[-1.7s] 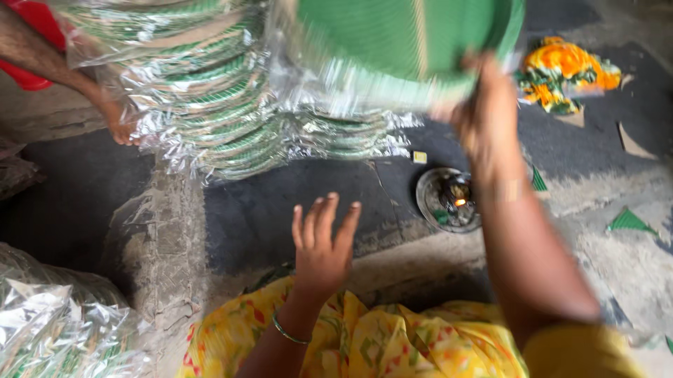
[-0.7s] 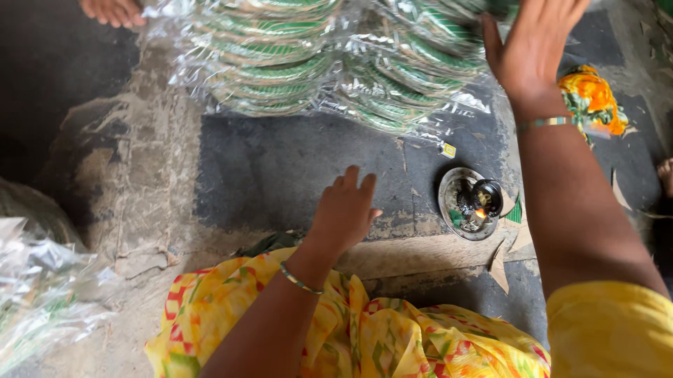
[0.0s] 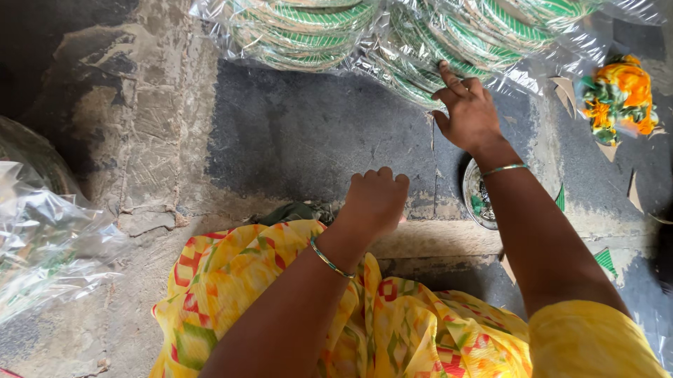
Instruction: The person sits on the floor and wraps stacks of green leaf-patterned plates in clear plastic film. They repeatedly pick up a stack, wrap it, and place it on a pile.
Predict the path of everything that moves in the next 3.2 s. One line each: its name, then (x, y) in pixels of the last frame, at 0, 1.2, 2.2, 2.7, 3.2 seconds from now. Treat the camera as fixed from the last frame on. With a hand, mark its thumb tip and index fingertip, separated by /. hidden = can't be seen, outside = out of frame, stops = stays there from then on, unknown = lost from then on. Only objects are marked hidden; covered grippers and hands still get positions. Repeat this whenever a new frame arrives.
left hand: (401, 220)/(395, 189) (360, 214)/(349, 182) (353, 242)/(309, 170) stops
right hand: (437, 114)/(435, 97) (519, 230)/(514, 228) (497, 213)/(501, 213) (490, 211)/(491, 211) (484, 215)/(485, 215)

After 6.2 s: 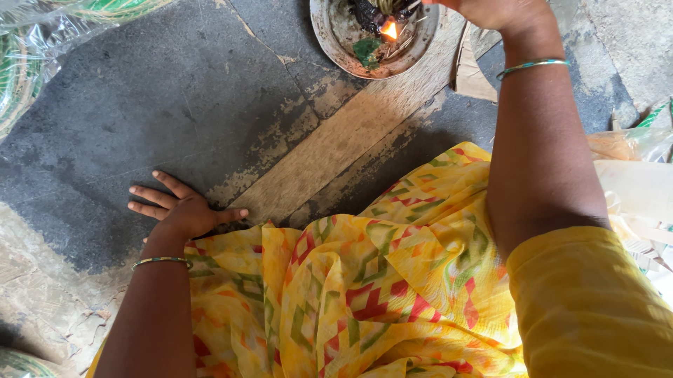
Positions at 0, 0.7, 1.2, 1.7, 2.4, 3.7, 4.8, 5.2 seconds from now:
left hand: (248, 210)/(152, 176) (249, 209)/(155, 175) (247, 209)/(151, 176) (248, 173)/(161, 139) (323, 193)/(318, 174) (295, 250)/(281, 237) (271, 229)/(259, 216) (273, 228)/(266, 215)

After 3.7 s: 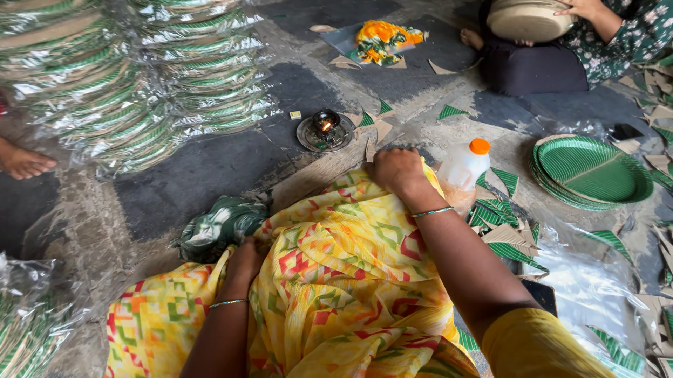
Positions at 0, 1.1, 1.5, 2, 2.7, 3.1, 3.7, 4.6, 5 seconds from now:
left hand: (268, 245)/(259, 243) (252, 252)/(245, 246) (253, 256)/(249, 248) (256, 258)/(251, 248) (260, 254)/(255, 237) (254, 258)/(254, 241) (260, 257)/(256, 238) (254, 246)/(255, 232) (254, 246)/(255, 233)
right hand: (363, 165)/(381, 166) (351, 162)/(366, 173) (351, 161)/(363, 169) (350, 162)/(358, 167) stops

